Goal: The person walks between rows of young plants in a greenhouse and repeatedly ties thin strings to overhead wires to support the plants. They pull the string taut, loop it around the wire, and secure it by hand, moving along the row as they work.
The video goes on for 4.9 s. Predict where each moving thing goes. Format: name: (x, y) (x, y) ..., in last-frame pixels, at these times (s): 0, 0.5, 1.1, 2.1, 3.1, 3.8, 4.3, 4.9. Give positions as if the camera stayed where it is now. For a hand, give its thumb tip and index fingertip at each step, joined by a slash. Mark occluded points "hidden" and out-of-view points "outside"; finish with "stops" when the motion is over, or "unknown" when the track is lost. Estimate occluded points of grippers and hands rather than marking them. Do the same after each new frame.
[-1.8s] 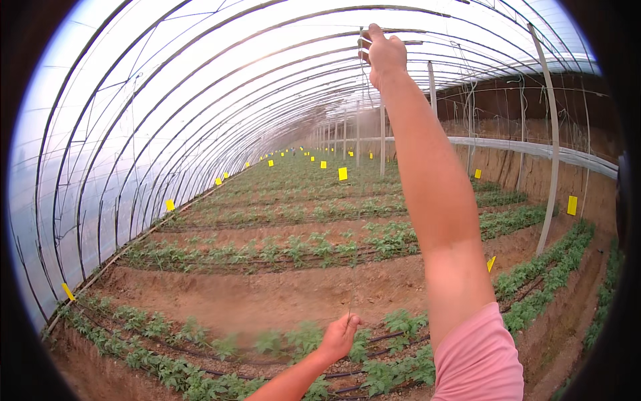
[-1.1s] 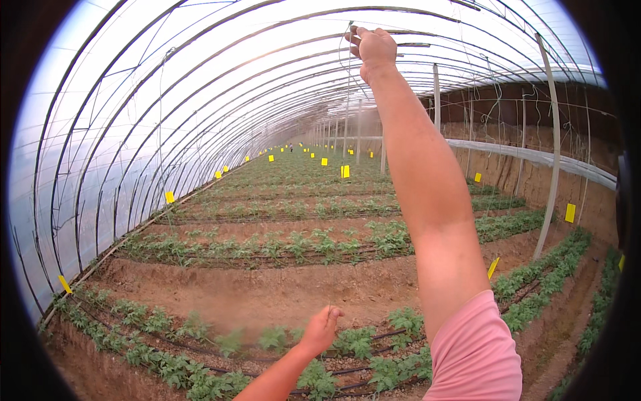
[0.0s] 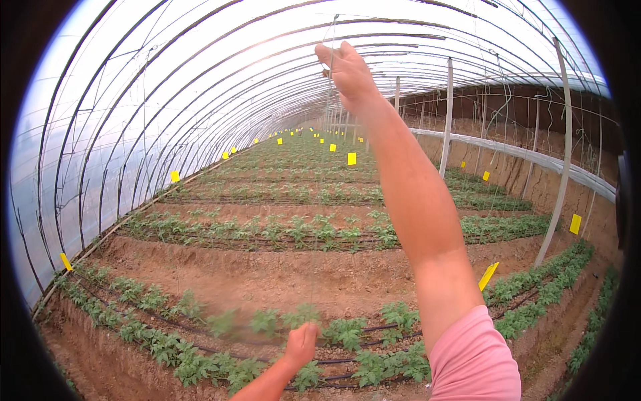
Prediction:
thin green string: (322, 180) (313, 201) (297, 242) (311, 362) (233, 399) outside (258, 367) (310, 279)
left hand: (313, 325)/(317, 334) (290, 325)/(300, 335) (287, 352)/(292, 363) outside outside (97, 395)/(104, 395) (232, 382)/(228, 371) (238, 303)/(237, 308)
right hand: (330, 46)/(329, 51) (334, 99)/(331, 94) (291, 257)/(288, 246) (361, 269)/(363, 279) (275, 382)/(277, 375) (355, 383)/(356, 379) (295, 373)/(295, 369) (390, 248)/(388, 245)

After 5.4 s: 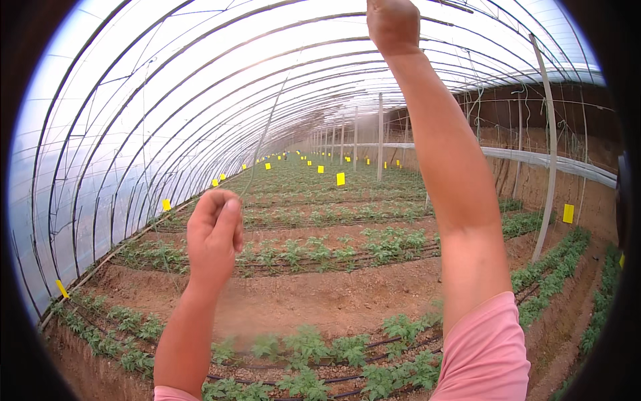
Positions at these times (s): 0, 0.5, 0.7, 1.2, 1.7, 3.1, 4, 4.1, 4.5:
thin green string: (277, 98) (229, 88) (265, 99) (353, 107) (332, 43) (309, 295) outside outside outside
left hand: (234, 200)/(238, 205) (228, 152)/(232, 158) (252, 135)/(255, 140) (343, 92)/(353, 83) (329, 56)/(337, 60) (316, 208)/(325, 211) outside outside unknown
right hand: outside (347, 34)/(336, 22) (379, 40)/(366, 24) (375, 165)/(370, 148) (362, 57)/(366, 49) (316, 132)/(309, 140) (414, 293)/(410, 293) (424, 285)/(421, 284) (448, 291)/(443, 291)

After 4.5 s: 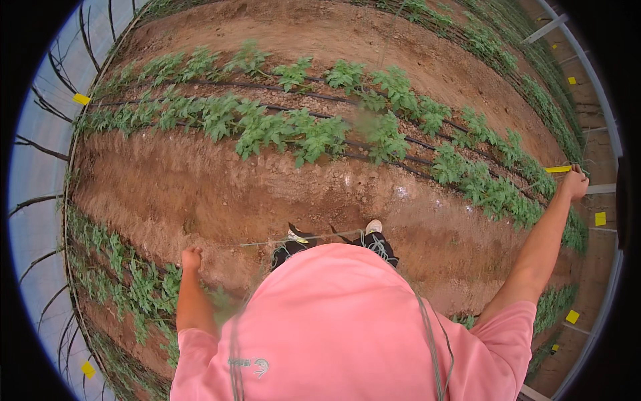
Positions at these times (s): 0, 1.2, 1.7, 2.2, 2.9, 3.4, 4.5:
thin green string: (351, 233) hidden hidden outside (353, 131) (352, 138) hidden
thin green string: (426, 321) (426, 321) (426, 321) (426, 321) (426, 321) (426, 321) (263, 217)
left hand: (200, 248)/(201, 252) outside/(400, 2) (351, 4)/(357, 9) (308, 48)/(316, 54) (227, 186)/(229, 188) (171, 169)/(177, 167) (167, 151)/(178, 138)

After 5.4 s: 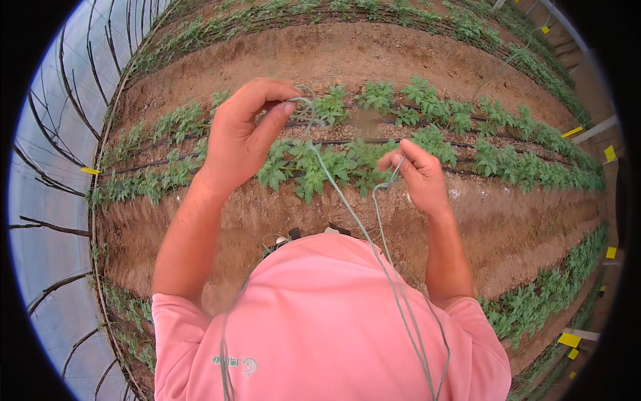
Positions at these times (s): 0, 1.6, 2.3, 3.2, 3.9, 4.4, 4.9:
thin green string: (330, 178) (118, 87) (191, 165) (176, 230) (197, 216) (200, 155) (175, 137)
left hand: (289, 105)/(295, 98) (38, 187)/(33, 151) (179, 179)/(221, 157) (130, 178)/(138, 182) (143, 231)/(144, 237) (234, 167)/(240, 162) (204, 139)/(212, 138)
right hand: (395, 159)/(386, 158) (175, 57)/(182, 49) (174, 110)/(174, 108) (321, 191)/(323, 171) (272, 197)/(276, 199) (240, 156)/(243, 160) (288, 126)/(290, 121)

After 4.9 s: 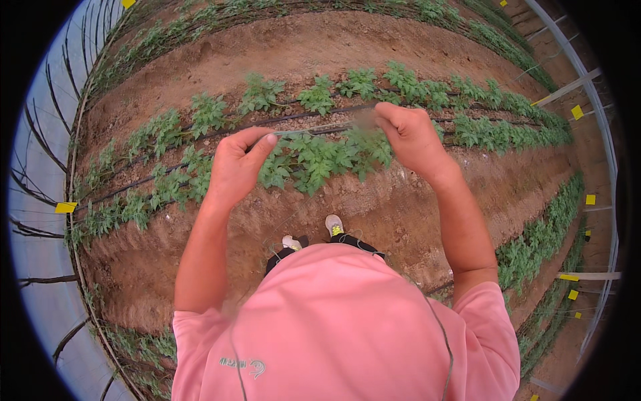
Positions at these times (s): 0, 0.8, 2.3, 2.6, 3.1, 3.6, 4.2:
thin green string: (311, 130) (350, 79) hidden hidden hidden hidden hidden
left hand: (274, 136)/(277, 135) (259, 127)/(267, 130) unknown
right hand: (380, 121)/(380, 116) (432, 50)/(426, 42) unknown

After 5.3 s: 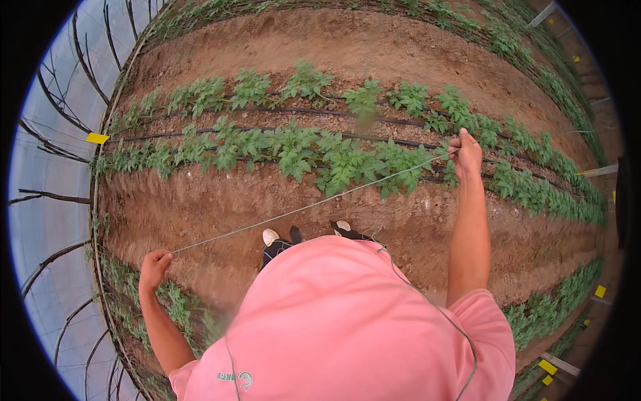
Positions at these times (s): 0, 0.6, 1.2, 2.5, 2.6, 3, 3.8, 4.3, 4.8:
thin green string: (311, 206) (225, 239) (179, 209) (100, 145) (112, 174) (176, 206) (185, 119) outside hidden
left hand: (172, 255)/(170, 264) (109, 255)/(112, 261) (85, 196)/(85, 187) (103, 161)/(108, 160) (101, 155)/(106, 154) (92, 221)/(93, 222) (121, 138)/(127, 138) (152, 15)/(164, 21) unknown
right hand: (464, 130)/(457, 132) (529, 172)/(524, 184) (502, 184)/(510, 207) (135, 175)/(141, 147) (125, 210)/(129, 192) (262, 171)/(268, 164) (317, 105)/(322, 87) outside unknown

